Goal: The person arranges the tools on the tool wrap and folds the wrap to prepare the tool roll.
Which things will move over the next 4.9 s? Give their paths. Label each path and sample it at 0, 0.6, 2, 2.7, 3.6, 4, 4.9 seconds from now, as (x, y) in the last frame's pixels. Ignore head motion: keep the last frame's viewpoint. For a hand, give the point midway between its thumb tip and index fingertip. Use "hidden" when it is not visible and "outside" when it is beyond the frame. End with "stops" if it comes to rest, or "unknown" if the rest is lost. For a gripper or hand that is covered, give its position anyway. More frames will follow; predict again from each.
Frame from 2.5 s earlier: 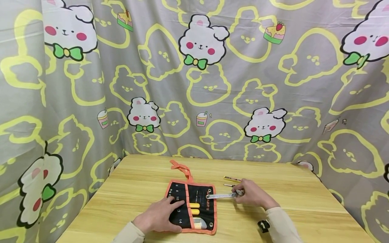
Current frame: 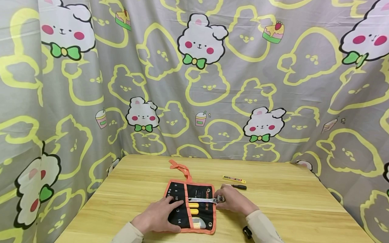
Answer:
silver adjustable wrench: (207, 200) (206, 200) (202, 200) (200, 199) (198, 200) stops
right hand: (215, 205) (223, 203) (218, 202) (214, 202) (212, 200) (211, 200) (207, 200)

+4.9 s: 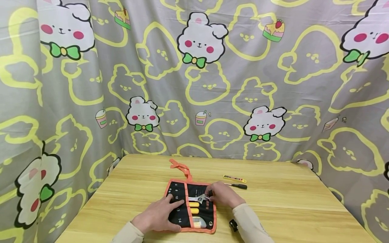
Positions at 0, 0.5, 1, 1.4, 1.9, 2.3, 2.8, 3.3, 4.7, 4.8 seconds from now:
right hand: (207, 199) (205, 199) (204, 199) (205, 200) (203, 199) (201, 199) (201, 199) (207, 195) (241, 186) (241, 186)

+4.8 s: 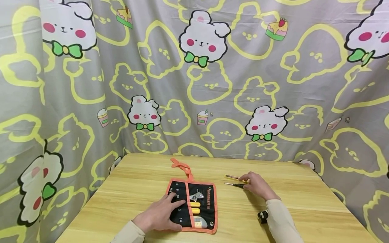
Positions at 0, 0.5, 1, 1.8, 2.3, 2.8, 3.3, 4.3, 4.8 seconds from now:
black-handled screwdriver: (236, 185) (236, 185) (235, 186) (230, 182) (222, 182) (212, 185) (204, 188) (202, 187) (202, 191)
right hand: (242, 186) (243, 189) (242, 190) (236, 185) (229, 185) (219, 187) (211, 189) (206, 191) (210, 193)

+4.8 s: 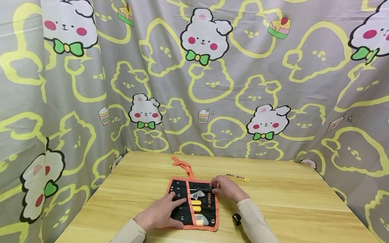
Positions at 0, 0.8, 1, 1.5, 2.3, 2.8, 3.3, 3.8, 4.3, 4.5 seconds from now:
black-handled screwdriver: (203, 190) (202, 189) (202, 189) (200, 189) (198, 189) (196, 188) stops
right hand: (211, 192) (209, 192) (209, 191) (207, 191) (204, 190) (201, 190) (202, 190) (202, 190) (197, 191) (197, 192)

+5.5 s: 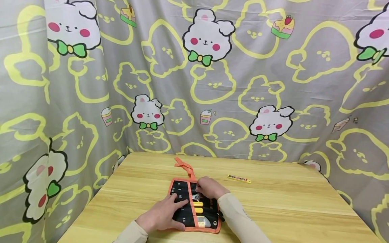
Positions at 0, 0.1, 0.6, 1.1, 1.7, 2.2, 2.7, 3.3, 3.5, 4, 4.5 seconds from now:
right hand: (197, 193) (197, 193) (198, 194) (195, 193) (195, 195) (195, 195) (204, 191) (221, 187) (227, 185) (241, 183) (247, 183)

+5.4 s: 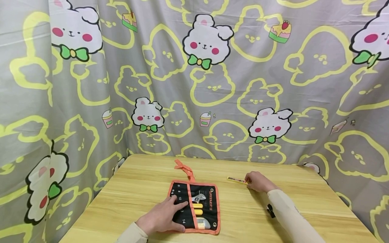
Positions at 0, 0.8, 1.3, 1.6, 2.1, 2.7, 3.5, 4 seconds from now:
yellow utility knife: (239, 180) (237, 182) (232, 183) (228, 182) (222, 180) (211, 182) (203, 185) (202, 185)
right hand: (247, 186) (245, 188) (241, 187) (238, 186) (231, 184) (222, 185) (212, 188) (210, 187)

